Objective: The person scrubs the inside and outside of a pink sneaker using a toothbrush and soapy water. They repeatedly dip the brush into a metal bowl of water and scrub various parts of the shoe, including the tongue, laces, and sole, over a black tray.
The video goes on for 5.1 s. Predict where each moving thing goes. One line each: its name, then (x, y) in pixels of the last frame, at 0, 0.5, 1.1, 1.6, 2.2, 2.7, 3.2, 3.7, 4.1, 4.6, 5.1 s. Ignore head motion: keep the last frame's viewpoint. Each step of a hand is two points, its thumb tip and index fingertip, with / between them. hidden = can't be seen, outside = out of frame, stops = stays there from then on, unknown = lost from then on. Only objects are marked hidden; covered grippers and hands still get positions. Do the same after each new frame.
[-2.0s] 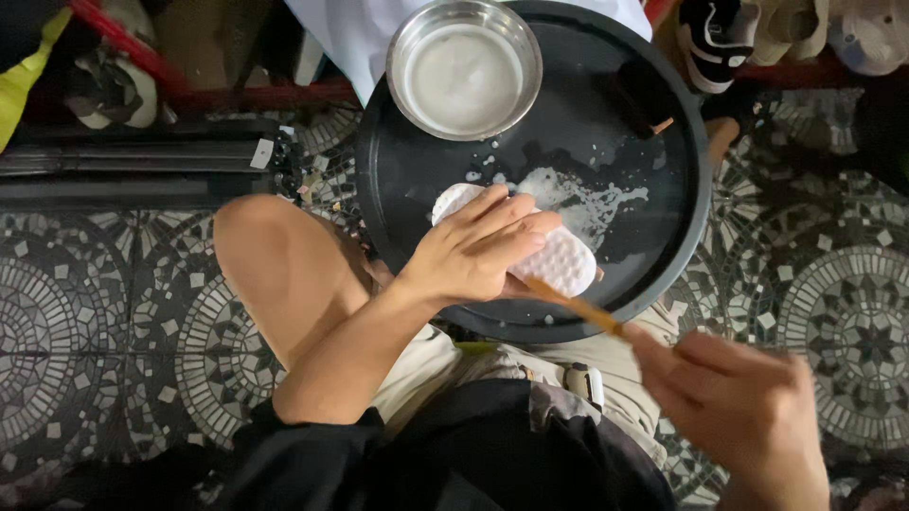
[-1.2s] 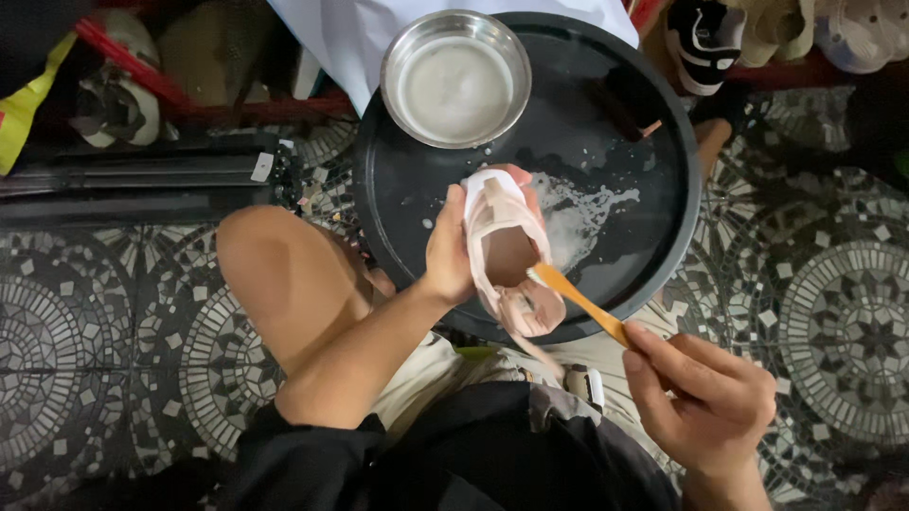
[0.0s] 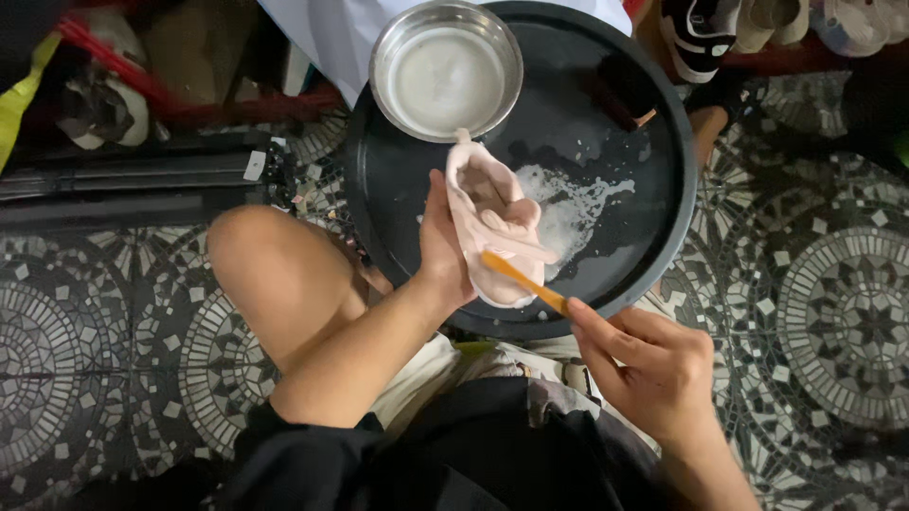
pink sneaker: (496, 224) (501, 236) (535, 276) (535, 268) (538, 266) (548, 264) (551, 271) (407, 152) (348, 117) (318, 115) (322, 107)
orange-handled toothbrush: (537, 288) (551, 287) (565, 293) (590, 255) (707, 244) (775, 218) (739, 183) (571, 131) (481, 102) (493, 89) (495, 79)
left hand: (432, 172)/(488, 179) (463, 178)/(510, 191) (516, 207)/(562, 230) (494, 183)/(577, 246) (526, 212)/(563, 211) (553, 235)/(555, 218) (554, 251)/(585, 221) (366, 137)/(422, 94) (315, 113)/(342, 67) (298, 114)/(319, 66) (305, 101)/(322, 68)
right hand: (583, 321)/(575, 307) (599, 312)/(589, 305) (620, 294)/(604, 292) (640, 276)/(635, 261) (713, 285)/(699, 265) (637, 282)/(678, 290) (601, 250)/(656, 272) (601, 167)/(594, 185) (501, 108)/(493, 105) (519, 99)/(512, 91) (510, 85)/(510, 86)

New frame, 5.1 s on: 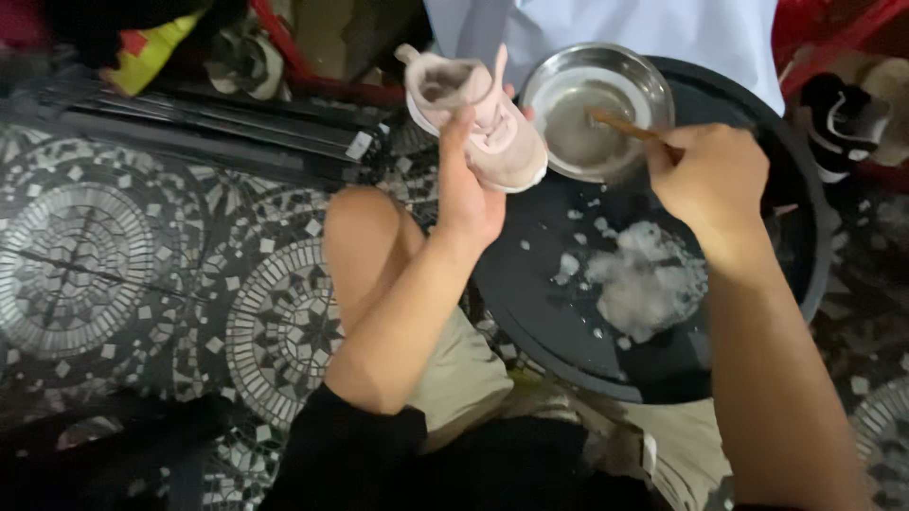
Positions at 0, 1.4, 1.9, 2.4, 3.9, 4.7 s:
pink sneaker: (476, 121) (495, 134) (519, 149) (535, 156) (590, 202) (608, 213)
orange-handled toothbrush: (635, 132) (644, 137) (594, 206) (631, 239) (649, 275) (663, 288)
left hand: (466, 113)/(486, 85) (471, 117)/(508, 94) (507, 119)/(519, 112) (526, 138)/(546, 136) (549, 170)/(623, 167) (564, 190)/(660, 177)
right hand: (650, 142)/(646, 141) (661, 137)/(663, 126) (631, 224)/(623, 204) (658, 259)/(652, 241) (683, 297)/(676, 280) (709, 314)/(703, 292)

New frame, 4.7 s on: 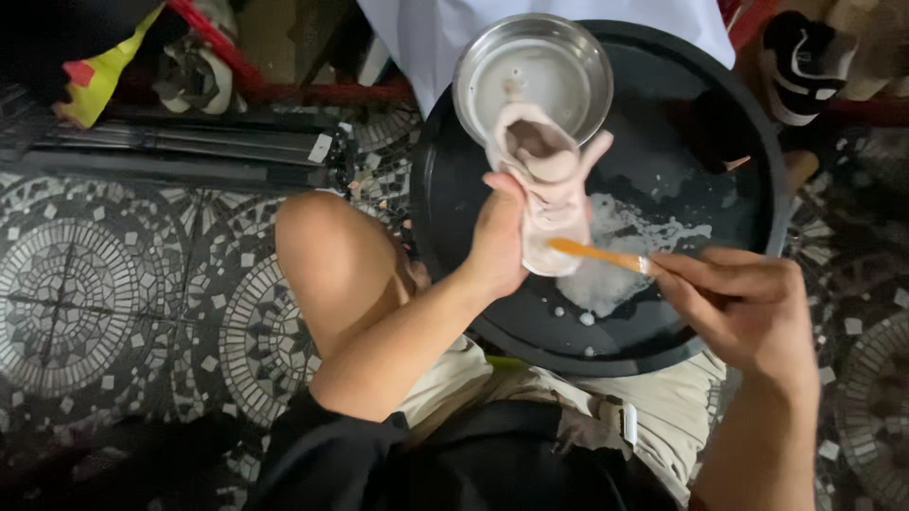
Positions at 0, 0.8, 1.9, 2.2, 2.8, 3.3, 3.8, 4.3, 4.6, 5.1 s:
pink sneaker: (544, 189) (554, 201) (542, 206) (552, 219) (578, 264) (578, 254) (582, 257) (572, 227) (570, 213) (568, 207)
orange-handled toothbrush: (614, 257) (591, 258) (635, 283) (631, 291) (623, 317) (630, 316) (634, 327) (614, 305) (627, 294) (613, 283)
left hand: (490, 172)/(596, 144) (492, 175)/(601, 179) (485, 176)/(599, 180) (499, 179)/(618, 207) (538, 202)/(643, 241) (542, 199)/(643, 272) (545, 200)/(646, 268) (533, 180)/(640, 221) (524, 172)/(630, 187) (523, 169)/(602, 179)
right hand: (660, 279)/(653, 257) (639, 283)/(631, 266) (668, 304)/(669, 281) (668, 312)/(663, 290) (673, 333)/(668, 305) (678, 335)/(668, 309) (680, 352)/(669, 319) (666, 333)/(663, 304) (673, 321)/(674, 291) (659, 311)/(653, 283)

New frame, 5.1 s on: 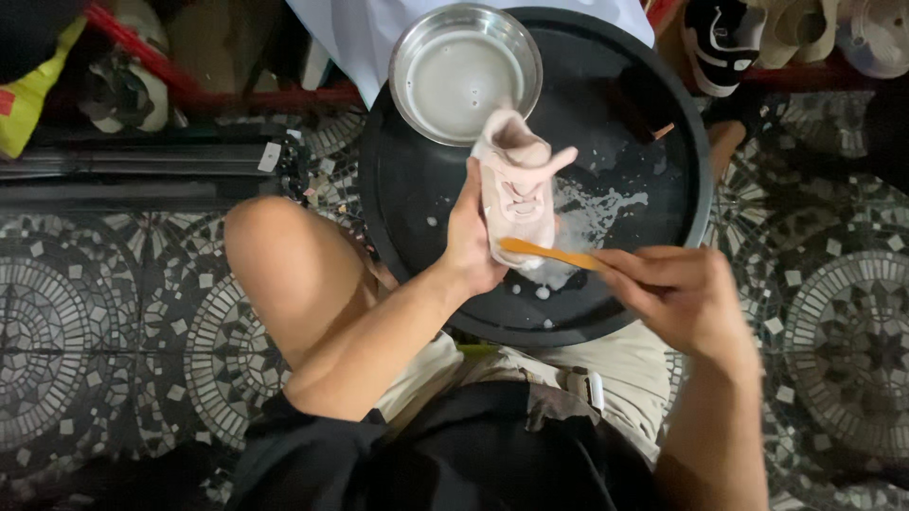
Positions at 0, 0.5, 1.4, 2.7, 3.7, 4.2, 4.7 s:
pink sneaker: (516, 189) (512, 188) (508, 185) (505, 180) (495, 182) (495, 189) (508, 192)
orange-handled toothbrush: (562, 255) (595, 264) (566, 269) (614, 238) (545, 264) (619, 235) (545, 280)
left hand: (469, 155)/(544, 159) (469, 164)/(526, 165) (463, 179)/(517, 154) (456, 194)/(525, 172) (460, 201)/(508, 172) (469, 208)/(507, 172) (469, 214)/(519, 173)
right hand: (606, 277)/(598, 252) (631, 287)/(631, 266) (611, 283)/(615, 274) (631, 284)/(633, 275) (589, 297)/(583, 288) (635, 287)/(633, 277) (590, 307)/(595, 301)

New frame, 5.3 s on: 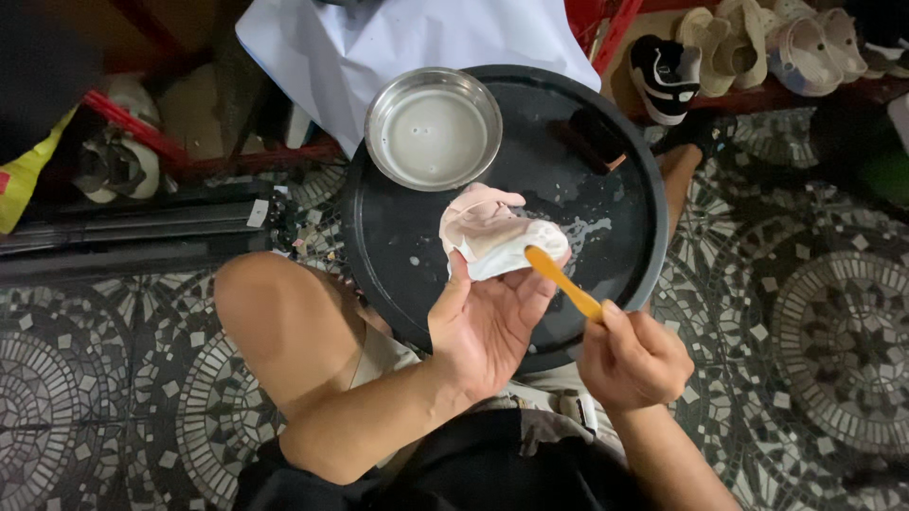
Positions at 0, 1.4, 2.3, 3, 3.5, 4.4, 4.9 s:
pink sneaker: (497, 237) (463, 215) (317, 293) (368, 132) (376, 152) (396, 167) (411, 172)
orange-handled toothbrush: (568, 288) (553, 279) (682, 152) (496, 123) (498, 122) (494, 232) (492, 230)
left hand: (445, 248)/(527, 237) (447, 238)/(466, 198) (327, 263)/(244, 282) (339, 127)/(407, 99) (323, 167)/(408, 146) (361, 171)/(435, 130) (376, 167)/(445, 142)
right hand: (593, 322)/(595, 314) (583, 286)/(646, 217) (709, 202)/(722, 171) (521, 135)/(514, 120) (524, 138)/(519, 127) (537, 240)/(532, 221) (531, 237)/(522, 218)

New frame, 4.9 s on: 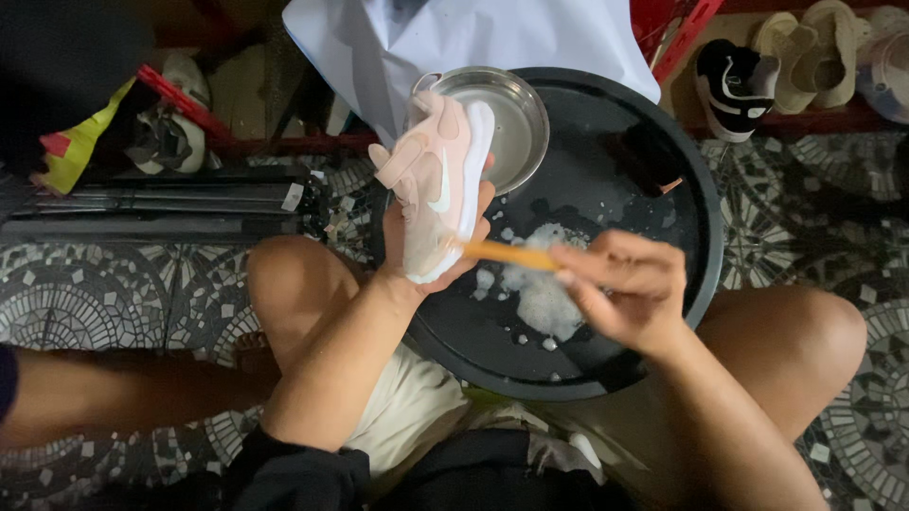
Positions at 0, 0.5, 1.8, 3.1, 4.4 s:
pink sneaker: (440, 185) (440, 181) (460, 208) (439, 261) (451, 283)
orange-handled toothbrush: (520, 255) (520, 232) (520, 249) (568, 223) (571, 265)
left hand: (405, 176)/(480, 156) (372, 158)/(460, 142) (394, 169)/(498, 180) (408, 201)/(487, 202) (420, 238)/(490, 244)
right hand: (561, 267)/(554, 248) (561, 259)/(553, 237) (566, 266)/(555, 250) (607, 255)/(609, 236) (614, 279)/(614, 263)

